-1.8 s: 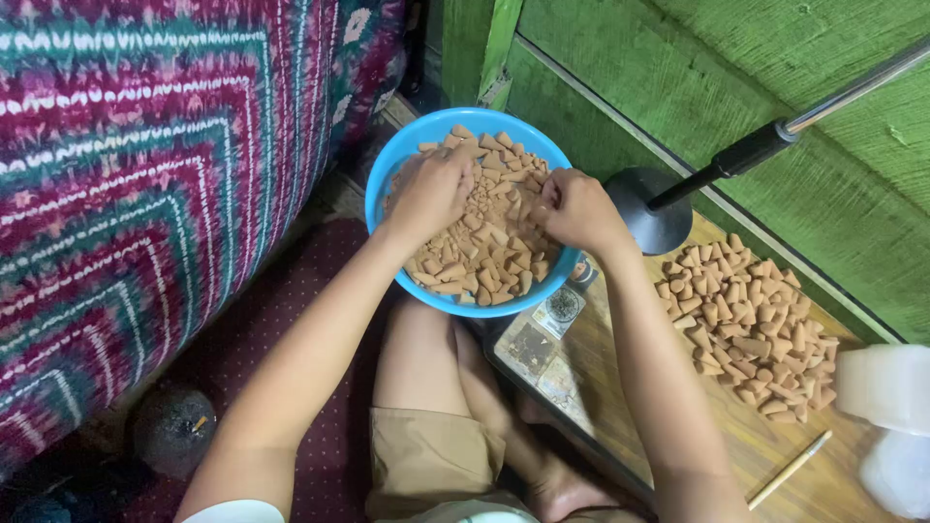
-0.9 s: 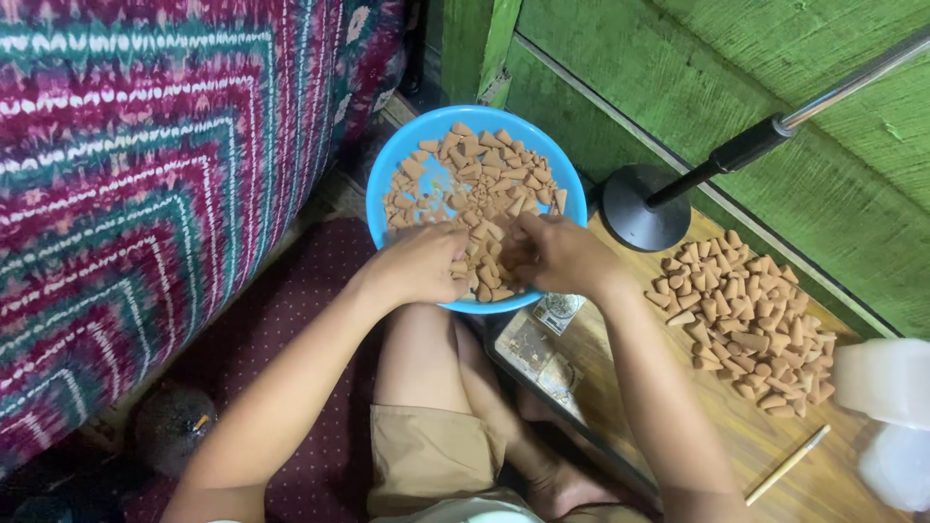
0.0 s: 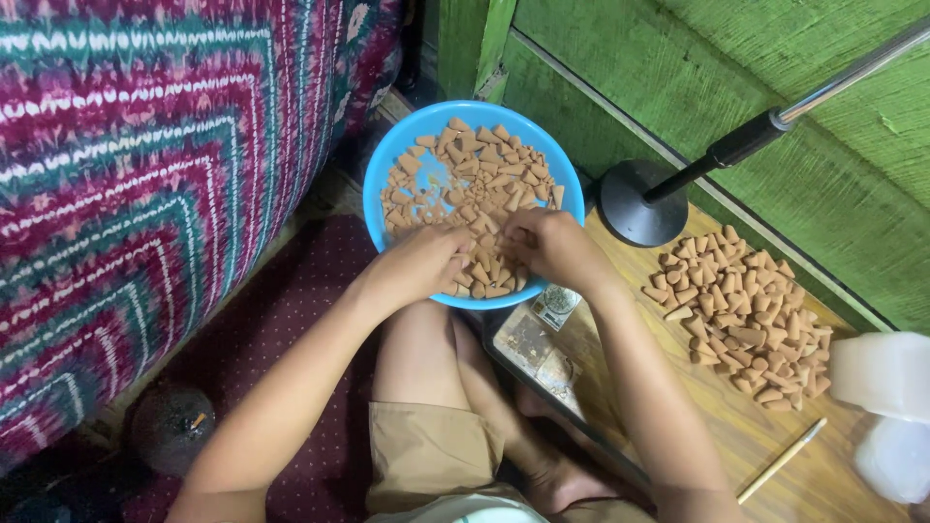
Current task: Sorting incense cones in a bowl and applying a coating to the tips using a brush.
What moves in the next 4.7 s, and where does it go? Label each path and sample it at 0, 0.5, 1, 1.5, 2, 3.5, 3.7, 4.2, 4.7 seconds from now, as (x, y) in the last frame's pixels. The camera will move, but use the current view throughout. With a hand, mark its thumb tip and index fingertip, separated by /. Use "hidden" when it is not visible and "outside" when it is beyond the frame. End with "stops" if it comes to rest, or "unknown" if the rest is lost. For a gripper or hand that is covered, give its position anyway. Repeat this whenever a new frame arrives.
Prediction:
thin long wooden paintbrush: (772, 469) (772, 469) (772, 469) (772, 469) (772, 469) (926, 508) (915, 521) outside outside
brown incense cone: hidden hidden hidden hidden hidden hidden hidden (771, 348) (821, 314)
small handful of incense cones: (466, 251) (533, 229) (784, 317) (783, 321) hidden hidden hidden hidden hidden
small handful of incense cones: (516, 238) (588, 252) (824, 336) (846, 350) hidden hidden hidden hidden hidden
left hand: (464, 263)/(460, 259) (540, 236)/(539, 228) (786, 321)/(787, 312) (783, 335)/(804, 330) (767, 324)/(746, 331) (724, 385)/(748, 367) (722, 380)/(743, 367) (773, 364)/(778, 343) (820, 331)/(835, 302)
right hand: (507, 249)/(503, 234) (582, 245)/(582, 224) (819, 333)/(834, 319) (820, 348)/(854, 327) (856, 387)/(854, 406) (874, 473)/(873, 469) (864, 471)/(858, 465) outside outside

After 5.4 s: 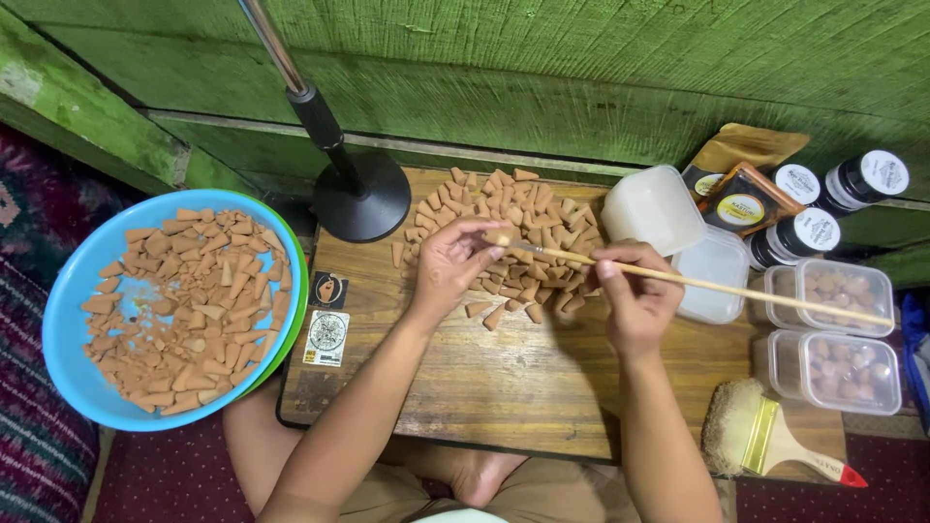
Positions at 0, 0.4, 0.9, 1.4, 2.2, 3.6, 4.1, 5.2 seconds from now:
thin long wooden paintbrush: (692, 282) (701, 291) (698, 304) (695, 303) (685, 303) (709, 313) (709, 308) (674, 491)
brown incense cone: (497, 235) (501, 238) (496, 231) (495, 237) (494, 230) (496, 238) (497, 240) (468, 410)
left hand: (506, 250)/(500, 222) (509, 250)/(500, 224) (505, 250)/(498, 217) (503, 245)/(501, 226) (496, 244)/(488, 215) (501, 246)/(501, 234) (503, 245)/(499, 231) (483, 416)/(477, 388)
right hand: (599, 261)/(596, 256) (612, 260)/(606, 257) (603, 264)/(600, 261) (606, 260)/(599, 257) (604, 265)/(595, 259) (614, 274)/(606, 271) (610, 271)/(603, 270) (608, 442)/(603, 427)

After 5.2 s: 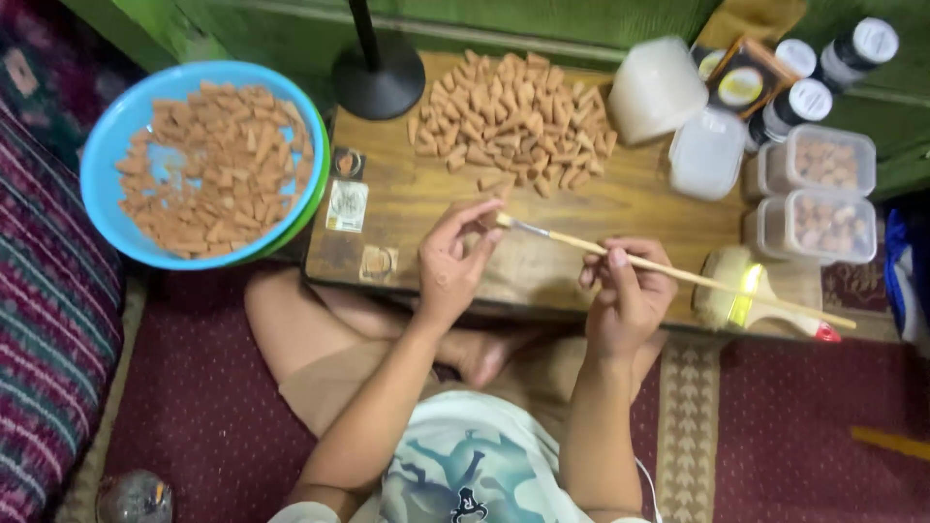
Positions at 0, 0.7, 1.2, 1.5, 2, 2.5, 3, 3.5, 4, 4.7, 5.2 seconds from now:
thin long wooden paintbrush: (676, 272) (701, 297) (694, 294) (676, 284) (693, 289) (664, 275) (681, 281) (639, 228) (629, 219) stops
brown incense cone: (490, 221) (495, 237) (495, 238) (488, 237) (493, 234) (488, 237) (495, 226) (480, 190) (488, 178) stops
left hand: (503, 227)/(499, 199) (500, 245)/(495, 223) (502, 247)/(500, 224) (497, 244)/(493, 219) (500, 243)/(484, 213) (497, 242)/(492, 219) (497, 233)/(494, 215) (479, 200)/(474, 182) (492, 187)/(487, 169) stops
right hand: (616, 251)/(612, 244) (616, 260)/(611, 254) (623, 262)/(617, 256) (626, 263)/(613, 256) (616, 254)/(612, 248) (619, 257)/(611, 252) (604, 249)/(600, 243) (596, 212)/(591, 208) (587, 202)/(583, 198) (584, 203)/(579, 199) (592, 203)/(587, 199)

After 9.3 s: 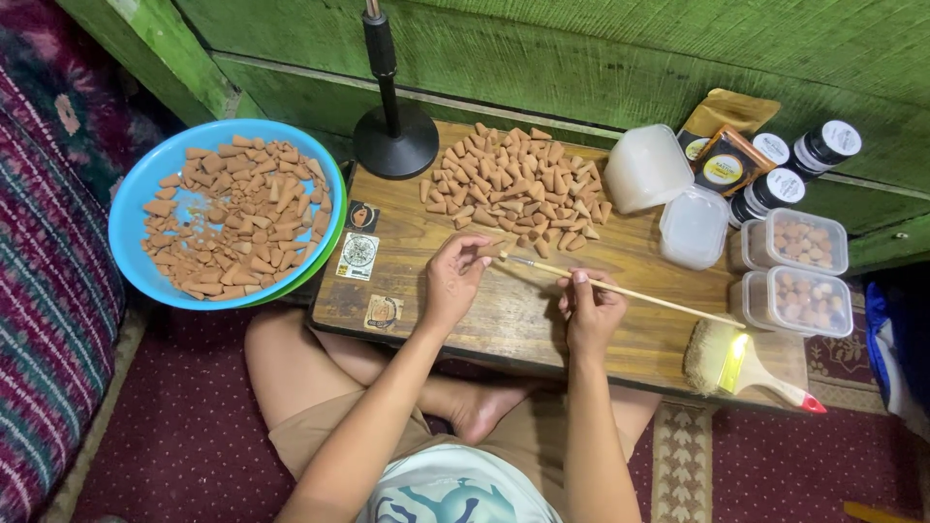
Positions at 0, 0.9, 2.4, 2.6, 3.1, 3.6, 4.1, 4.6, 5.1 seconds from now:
thin long wooden paintbrush: (622, 291) (614, 295) (618, 299) (622, 300) (619, 300) (589, 310) (574, 293) (656, 320) (620, 307)
brown incense cone: (491, 251) (488, 249) (494, 251) (495, 253) (489, 250) (398, 252) stops
left hand: (490, 261)/(489, 245) (490, 255)/(489, 238) (495, 260)/(496, 245) (495, 261)/(498, 246) (490, 263)/(487, 245) (404, 261)/(401, 243) (398, 263)/(385, 237) (491, 254)/(495, 240) (500, 266)/(504, 255)
right hand: (578, 274)/(572, 272) (572, 273)/(568, 269) (576, 275)/(572, 272) (581, 277)/(575, 272) (575, 277)/(571, 274) (532, 282)/(528, 278) (522, 269)/(517, 266) (611, 284)/(607, 283) (573, 287)/(568, 280)

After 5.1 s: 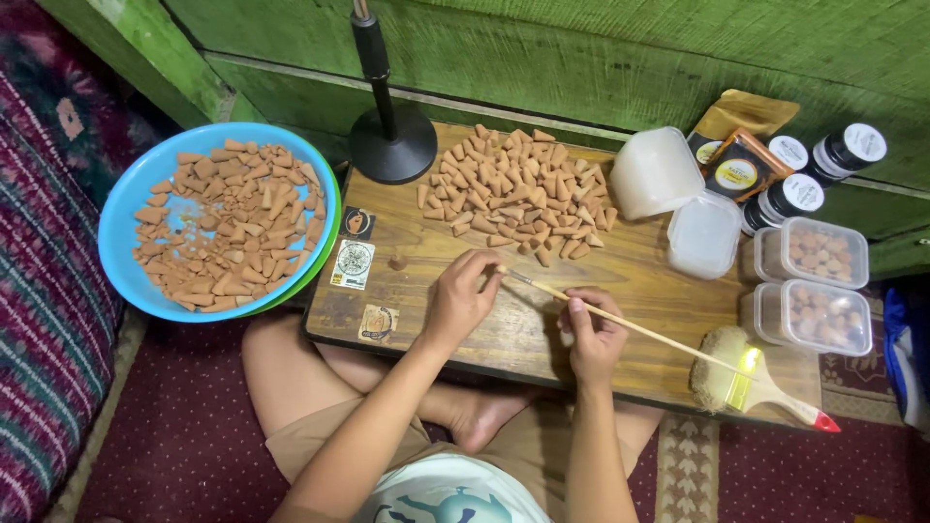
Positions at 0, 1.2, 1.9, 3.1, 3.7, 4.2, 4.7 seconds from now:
left hand: (500, 277)/(504, 267) (466, 256)/(488, 246) (492, 268)/(495, 258) (492, 271)/(495, 259) (493, 272)/(496, 258) stops

